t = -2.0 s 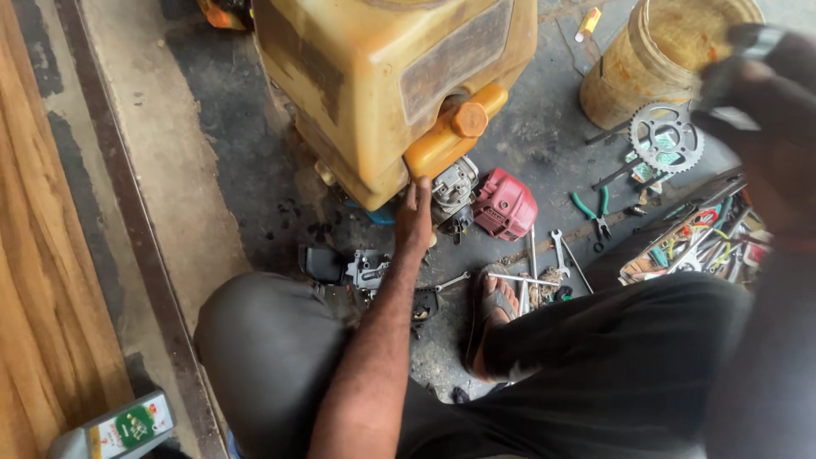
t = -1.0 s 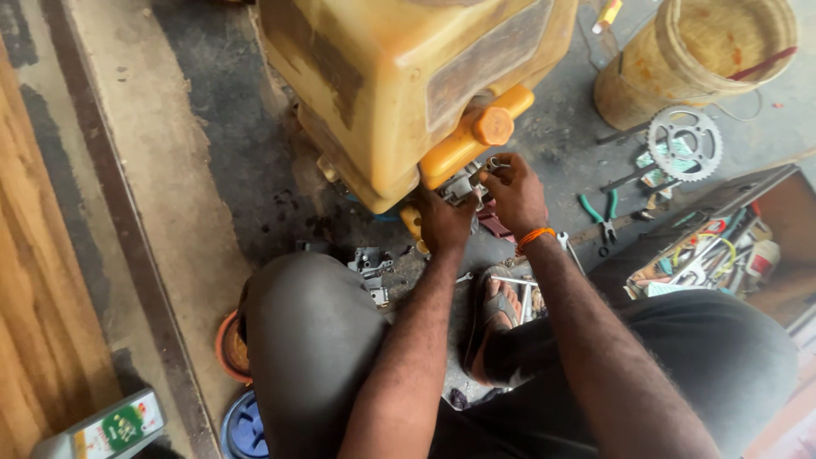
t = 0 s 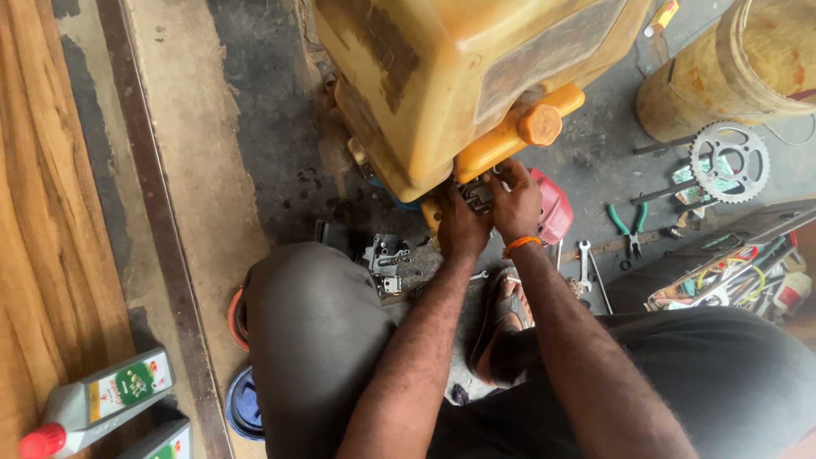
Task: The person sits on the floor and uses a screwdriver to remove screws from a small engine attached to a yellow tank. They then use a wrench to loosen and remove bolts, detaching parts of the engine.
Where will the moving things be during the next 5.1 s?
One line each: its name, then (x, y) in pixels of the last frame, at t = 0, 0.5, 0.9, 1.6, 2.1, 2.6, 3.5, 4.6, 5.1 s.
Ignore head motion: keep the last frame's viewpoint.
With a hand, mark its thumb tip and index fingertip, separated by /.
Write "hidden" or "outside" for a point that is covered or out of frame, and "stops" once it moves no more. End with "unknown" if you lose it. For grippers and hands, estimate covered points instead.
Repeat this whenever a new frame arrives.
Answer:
blue-handled screwdriver: hidden hidden hidden hidden hidden hidden (567, 366) hidden (524, 258)
left hand: (498, 207)/(448, 174) (491, 208)/(446, 174) (480, 209)/(448, 180) (492, 203)/(454, 170) (498, 203)/(460, 168) (515, 194)/(458, 170) (413, 205)/(395, 208) (449, 205)/(429, 200) (471, 202)/(448, 203)
right hand: (486, 173)/(497, 159) (474, 177)/(479, 164) (482, 172)/(490, 155) (479, 176)/(482, 162) (482, 173)/(493, 153) (556, 184)/(580, 151) (591, 372)/(592, 368) (700, 332)/(710, 314) (513, 273)/(505, 229)

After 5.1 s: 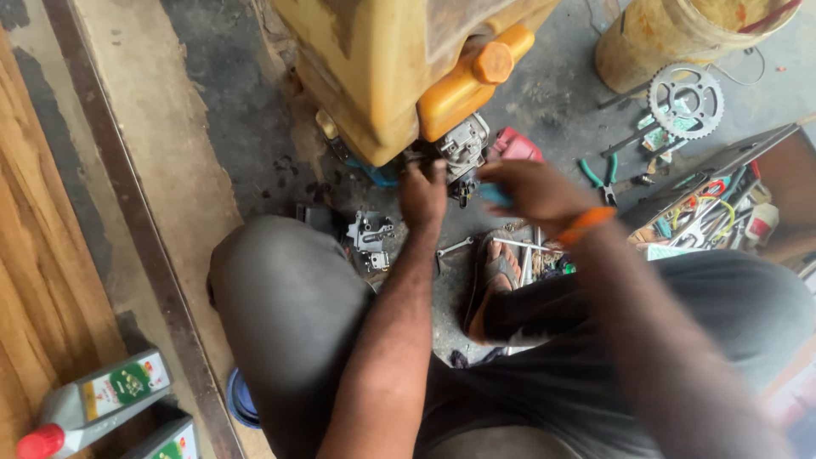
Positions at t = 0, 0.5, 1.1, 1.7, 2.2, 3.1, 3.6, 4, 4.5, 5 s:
blue-handled screwdriver: (492, 193) (428, 169) (432, 159) (429, 161) (439, 157) (428, 160) (436, 156) (436, 161) (584, 115) (581, 94)
left hand: (440, 157)/(419, 163) (336, 166)/(335, 173) (330, 185)/(318, 189) (335, 192)/(325, 197) (342, 192)/(330, 196) (339, 194)/(330, 199) (350, 190)/(343, 198) (400, 160)/(387, 165) (454, 124)/(432, 117) (447, 117)/(430, 110)
right hand: (484, 209)/(472, 169) (416, 153)/(405, 160) (425, 142)/(412, 146) (425, 147)/(412, 149) (433, 148)/(419, 150) (422, 148)/(410, 150) (429, 133)/(418, 134) (423, 155)/(423, 158) (592, 141)/(594, 141) (586, 112)/(583, 119)

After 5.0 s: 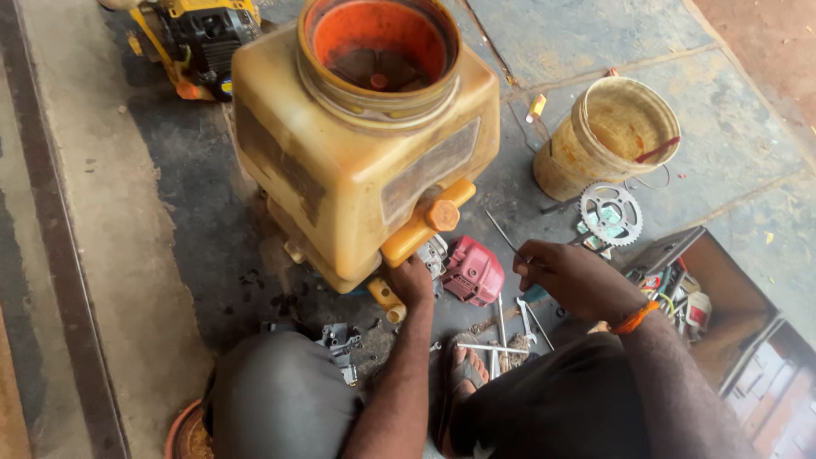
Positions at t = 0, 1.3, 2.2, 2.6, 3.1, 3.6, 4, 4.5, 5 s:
blue-handled screwdriver: (515, 252) (518, 247) (508, 243) (512, 250) (514, 248) (515, 250) (526, 249) (515, 253) (502, 272)
right hand: (521, 269)/(521, 270) (520, 262)/(519, 264) (512, 260)/(511, 259) (514, 265)/(515, 266) (521, 264)/(519, 263) (525, 266)/(519, 263) (533, 265)/(527, 260) (526, 272)/(518, 266) (513, 292)/(505, 278)

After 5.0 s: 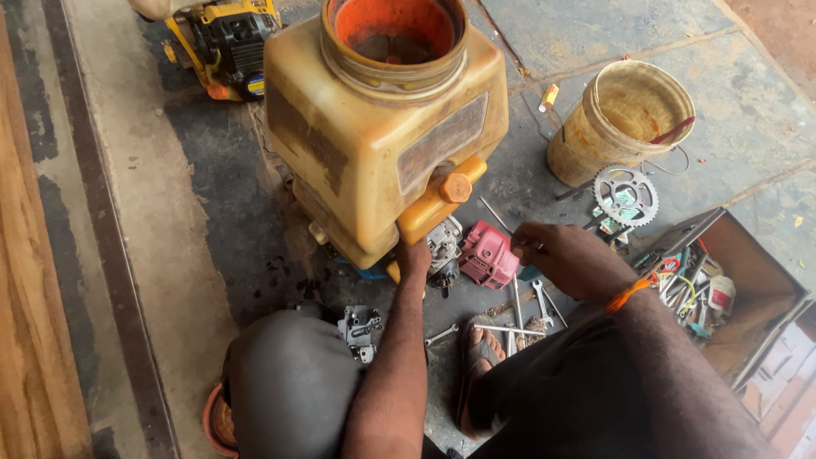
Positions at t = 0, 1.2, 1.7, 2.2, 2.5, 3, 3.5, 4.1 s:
blue-handled screwdriver: (511, 235) hidden hidden hidden hidden hidden hidden (473, 233)
left hand: (425, 221)/(413, 215) (425, 213)/(413, 205) (424, 207)/(411, 194) (419, 192)/(404, 184) (421, 197)/(406, 192) (418, 194)/(406, 191) (421, 198)/(402, 192) (429, 214)/(410, 203)
right hand: (522, 251)/(515, 241) (443, 209)/(449, 200) (442, 213)/(454, 216) (437, 212)/(455, 213) (437, 213)/(455, 213) (438, 213)/(455, 212) (443, 215)/(451, 212) (470, 235)/(469, 234)

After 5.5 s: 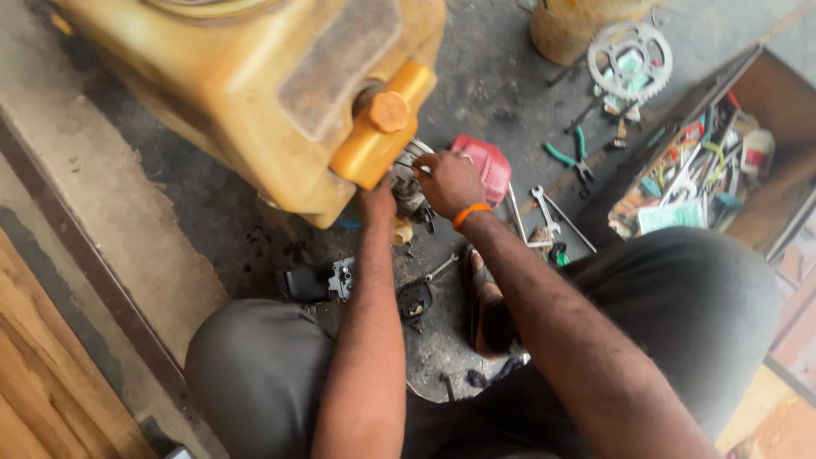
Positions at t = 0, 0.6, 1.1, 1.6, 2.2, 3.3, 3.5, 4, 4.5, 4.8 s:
blue-handled screwdriver: (421, 168) (432, 170) (422, 164) hidden hidden hidden hidden (493, 80) (510, 161) (484, 214)
left hand: (390, 157)/(380, 157) (394, 165)/(379, 164) (395, 163)/(383, 159) (422, 168)/(388, 149) (426, 159)/(387, 157) (423, 160)/(392, 165) (420, 149)/(378, 132) (424, 161)/(388, 159) (378, 146)/(359, 142) (379, 147)/(359, 149)
right hand: (414, 170)/(413, 166) (425, 167)/(421, 163) (416, 163)/(413, 157) (410, 133)/(423, 107) (420, 103)/(428, 122) (411, 78)/(415, 89) (391, 96)/(401, 98) outside/(509, 31) (524, 51)/(544, 105) (443, 135)/(485, 152)

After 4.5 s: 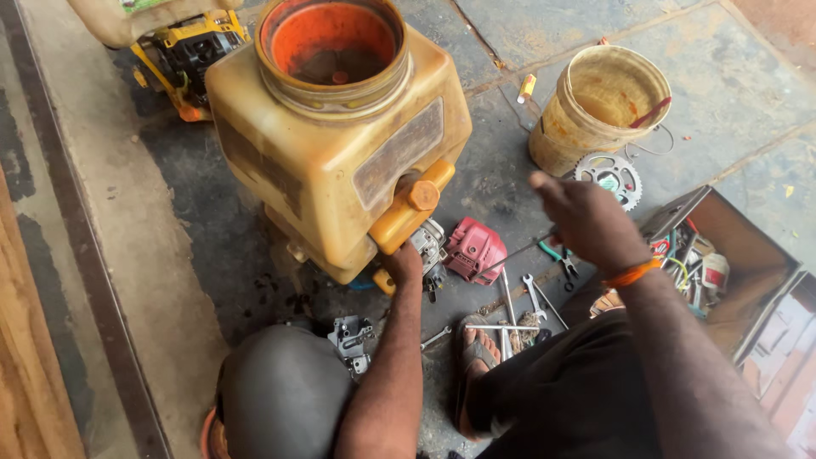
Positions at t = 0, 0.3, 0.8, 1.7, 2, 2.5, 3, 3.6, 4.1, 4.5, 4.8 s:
blue-handled screwdriver: (520, 251) (497, 289) (493, 273) (497, 251) (496, 249) (496, 251) (484, 249) (486, 246) (490, 244) (493, 243) (496, 241)
right hand: (537, 178)/(547, 214) (474, 225)/(501, 241) (462, 276)/(484, 268) (499, 258)/(486, 251) (499, 258)/(486, 248) (500, 256)/(482, 245) (489, 253)/(465, 243) (488, 255)/(465, 243) (500, 257)/(474, 242) (505, 253)/(481, 241) (501, 254)/(481, 237)

